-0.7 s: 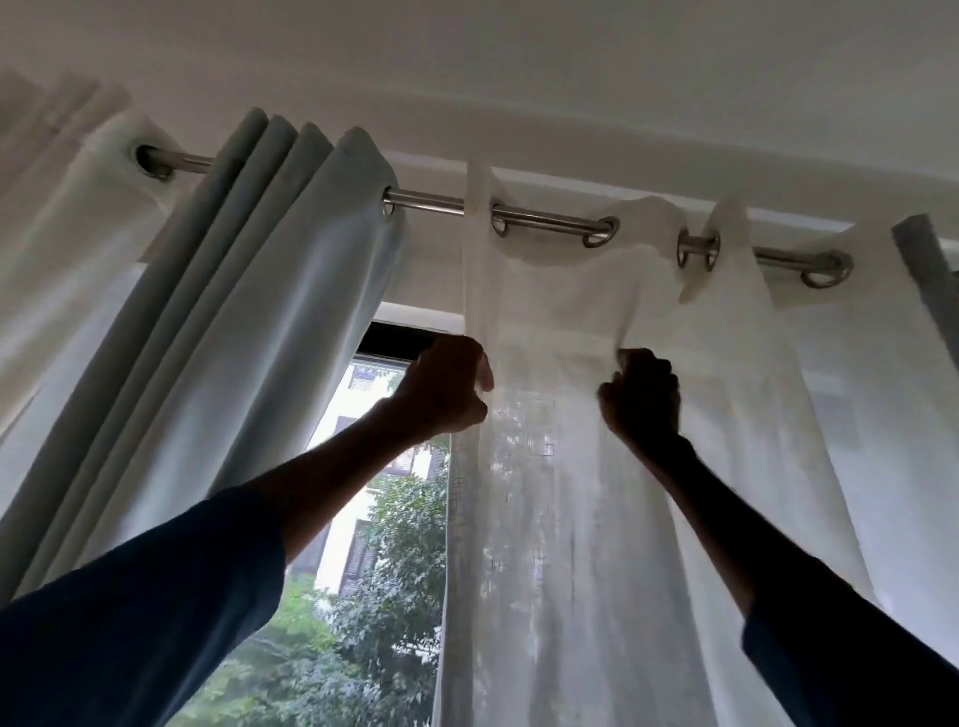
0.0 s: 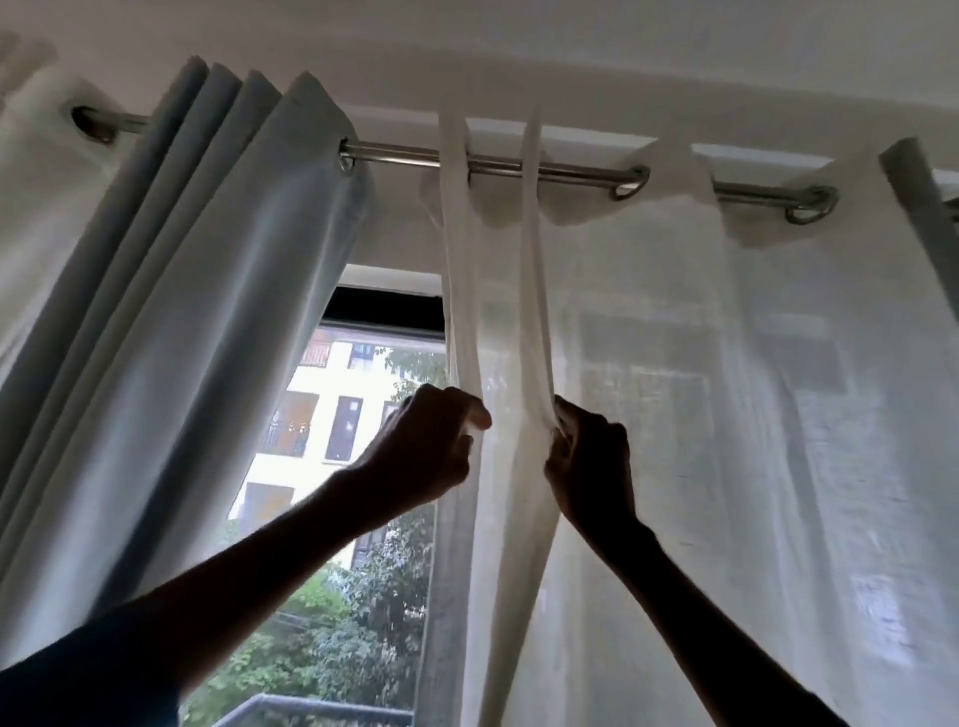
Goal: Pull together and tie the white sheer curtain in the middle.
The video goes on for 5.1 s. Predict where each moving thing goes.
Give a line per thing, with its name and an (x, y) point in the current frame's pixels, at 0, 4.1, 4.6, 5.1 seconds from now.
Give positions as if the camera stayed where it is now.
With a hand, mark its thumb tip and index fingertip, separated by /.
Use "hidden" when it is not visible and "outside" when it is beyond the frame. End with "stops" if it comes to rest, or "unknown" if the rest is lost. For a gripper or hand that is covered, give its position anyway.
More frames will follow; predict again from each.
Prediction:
white sheer curtain: (644, 450) (635, 513) (621, 520) (622, 532)
left hand: (470, 436)/(488, 416) (475, 515)/(526, 476) (482, 499)/(522, 477) (508, 506)/(491, 543)

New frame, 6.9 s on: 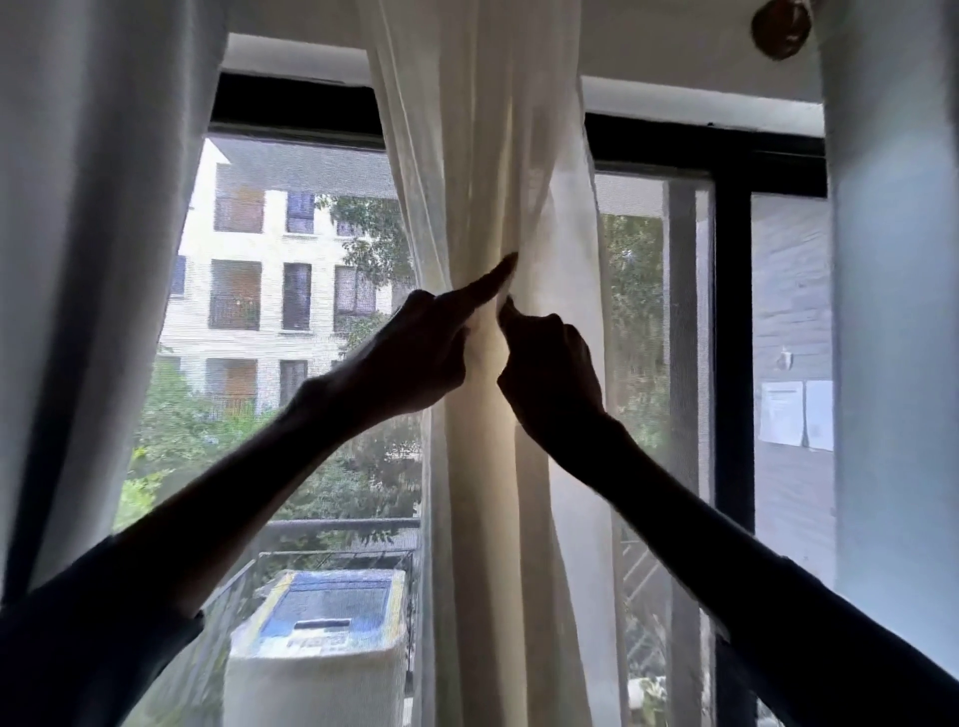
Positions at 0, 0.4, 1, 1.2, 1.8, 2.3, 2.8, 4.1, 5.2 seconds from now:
white sheer curtain: hidden (485, 370) (491, 381) (494, 388) (473, 379) (474, 416) (474, 448) outside outside

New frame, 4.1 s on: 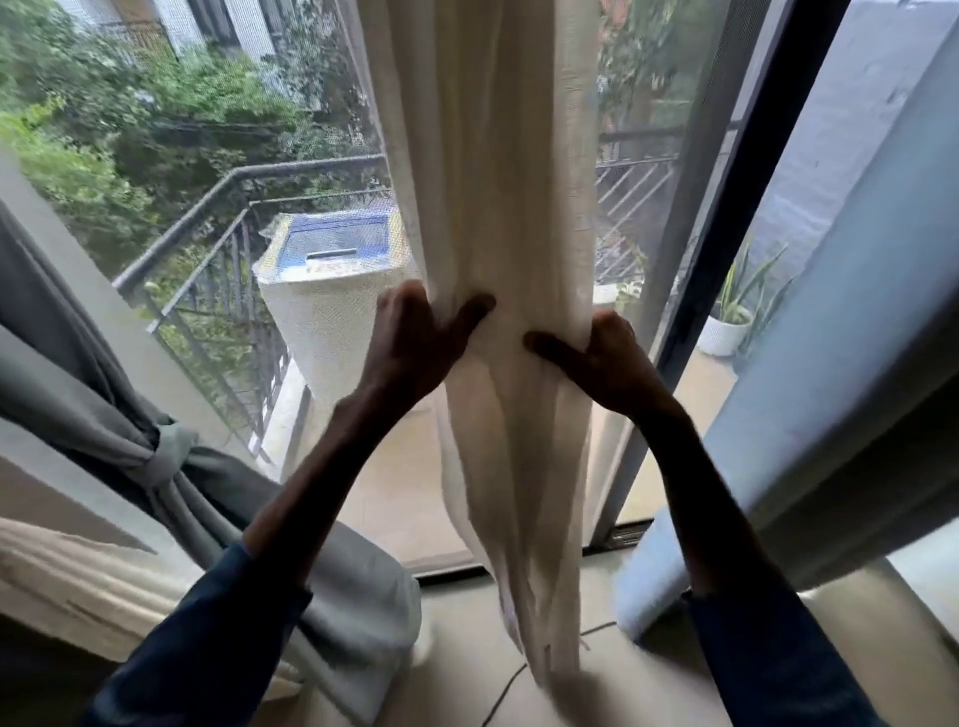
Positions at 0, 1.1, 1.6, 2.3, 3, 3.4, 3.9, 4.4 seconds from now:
white sheer curtain: (506, 300) (466, 307) (479, 325) (465, 313) (478, 311) (472, 308) (455, 318) (465, 322)
left hand: (489, 289)/(444, 319) (493, 344)/(467, 364) (504, 366)/(484, 364) (478, 339)/(443, 359) (501, 355)/(475, 377) (495, 379)/(480, 392) (480, 379)/(471, 409) (493, 384)/(504, 390)
right hand: (525, 336)/(541, 337) (484, 455)/(490, 369) (498, 476)/(499, 457) (545, 441)/(534, 458) (414, 466)/(409, 456) (449, 445)/(449, 431) (486, 469)/(476, 474) (548, 417)/(516, 431)

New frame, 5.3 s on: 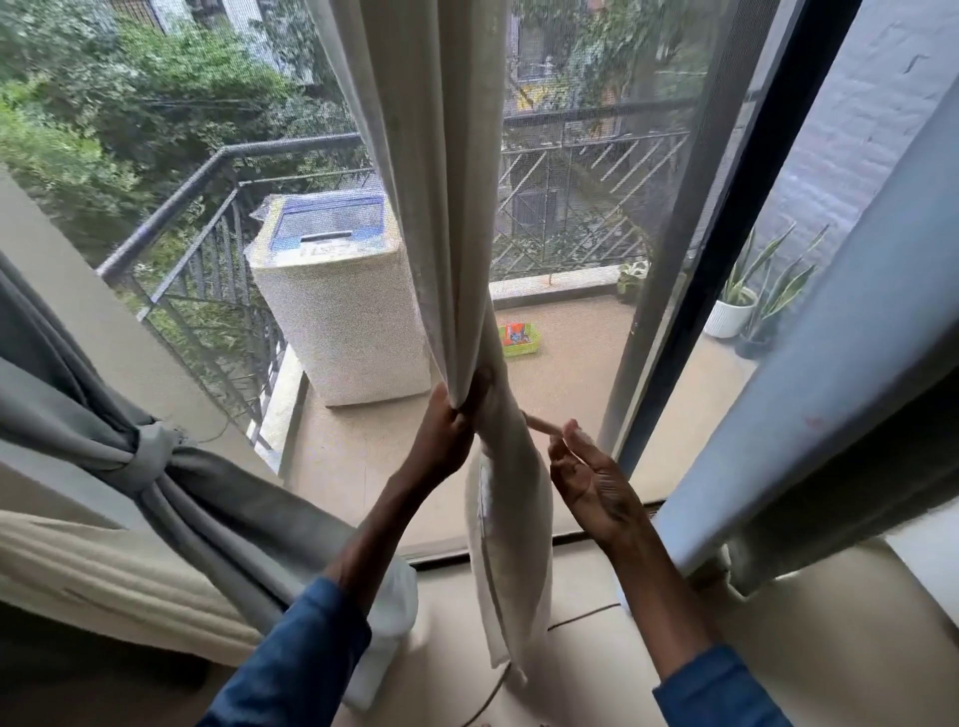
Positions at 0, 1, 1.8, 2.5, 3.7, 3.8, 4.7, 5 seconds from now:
white sheer curtain: (457, 307) (455, 303) (471, 302) (471, 306) (471, 318) (459, 319) (471, 327) (457, 329)
left hand: (488, 372)/(503, 381) (487, 367)/(498, 394) (500, 409)/(486, 425) (511, 395)/(495, 425) (473, 477)/(480, 459) (464, 478)/(464, 457) (477, 496)/(501, 468) (494, 458)/(501, 443)
right hand: (564, 428)/(553, 420) (554, 419)/(553, 414) (523, 450)/(530, 436) (489, 476)/(509, 452) (478, 484)/(482, 461) (477, 491)/(478, 472) (488, 502)/(498, 472) (514, 466)/(513, 445)

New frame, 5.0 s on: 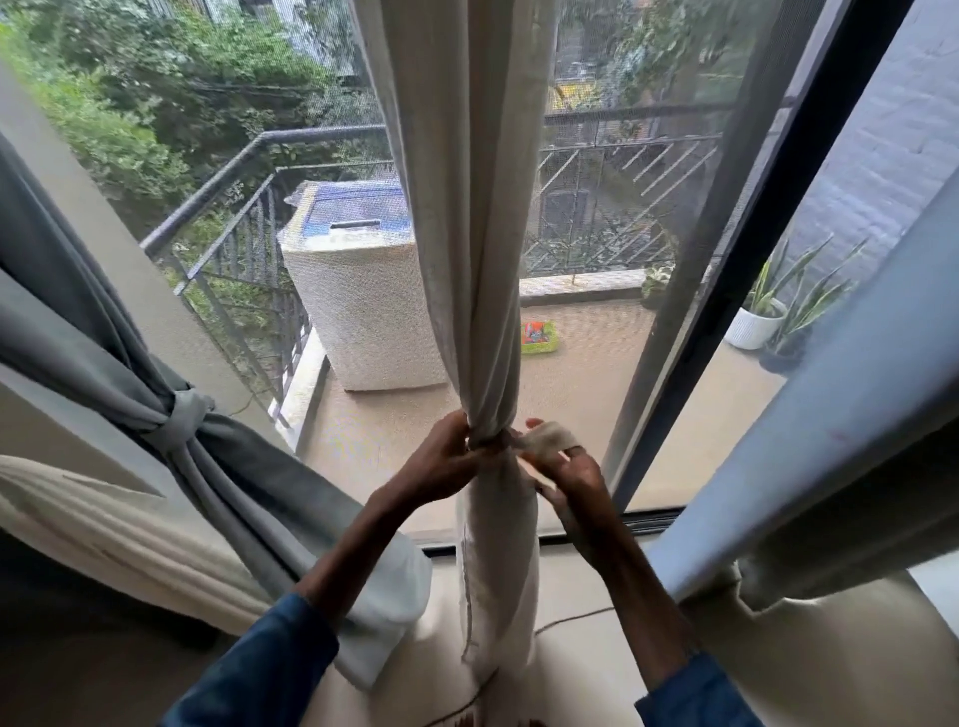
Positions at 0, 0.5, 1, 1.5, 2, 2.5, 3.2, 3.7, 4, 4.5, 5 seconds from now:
white sheer curtain: (478, 315) (455, 308) (481, 310) (470, 314) (486, 321) (490, 316) (495, 303) (484, 292) (479, 297) (471, 282) (473, 282)
left hand: (506, 442)/(514, 428) (478, 388)/(465, 407) (494, 457)/(496, 437) (456, 456)/(460, 439) (472, 473)/(507, 463) (505, 441)/(507, 425) (503, 429)/(505, 438) (503, 440)/(511, 445) (497, 444)/(493, 467) (492, 426)/(499, 451) (485, 432)/(485, 459)
right hand: (525, 451)/(525, 431) (554, 481)/(553, 466) (476, 504)/(469, 483) (500, 453)/(487, 477) (514, 478)/(527, 457) (548, 437)/(542, 440) (509, 468)/(513, 468) (509, 440)/(498, 428) (501, 461)/(494, 439) (494, 441)/(487, 437) (496, 457)/(495, 438)

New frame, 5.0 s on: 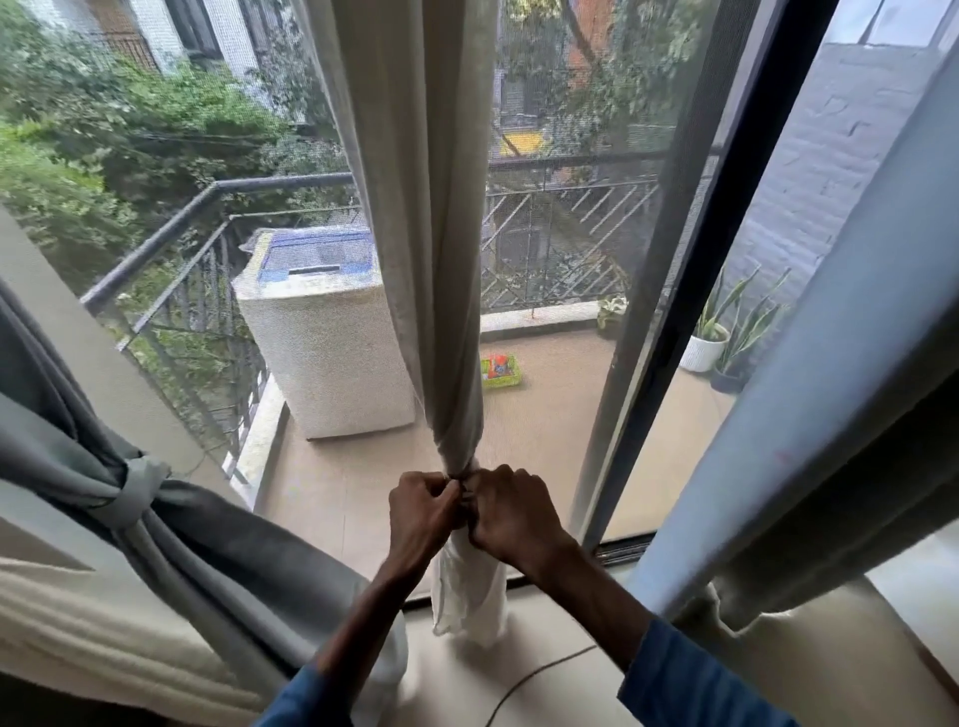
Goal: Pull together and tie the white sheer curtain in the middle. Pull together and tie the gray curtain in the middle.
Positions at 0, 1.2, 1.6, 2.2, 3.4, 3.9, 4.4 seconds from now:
white sheer curtain: (441, 330) hidden (449, 336) (448, 350) hidden hidden hidden

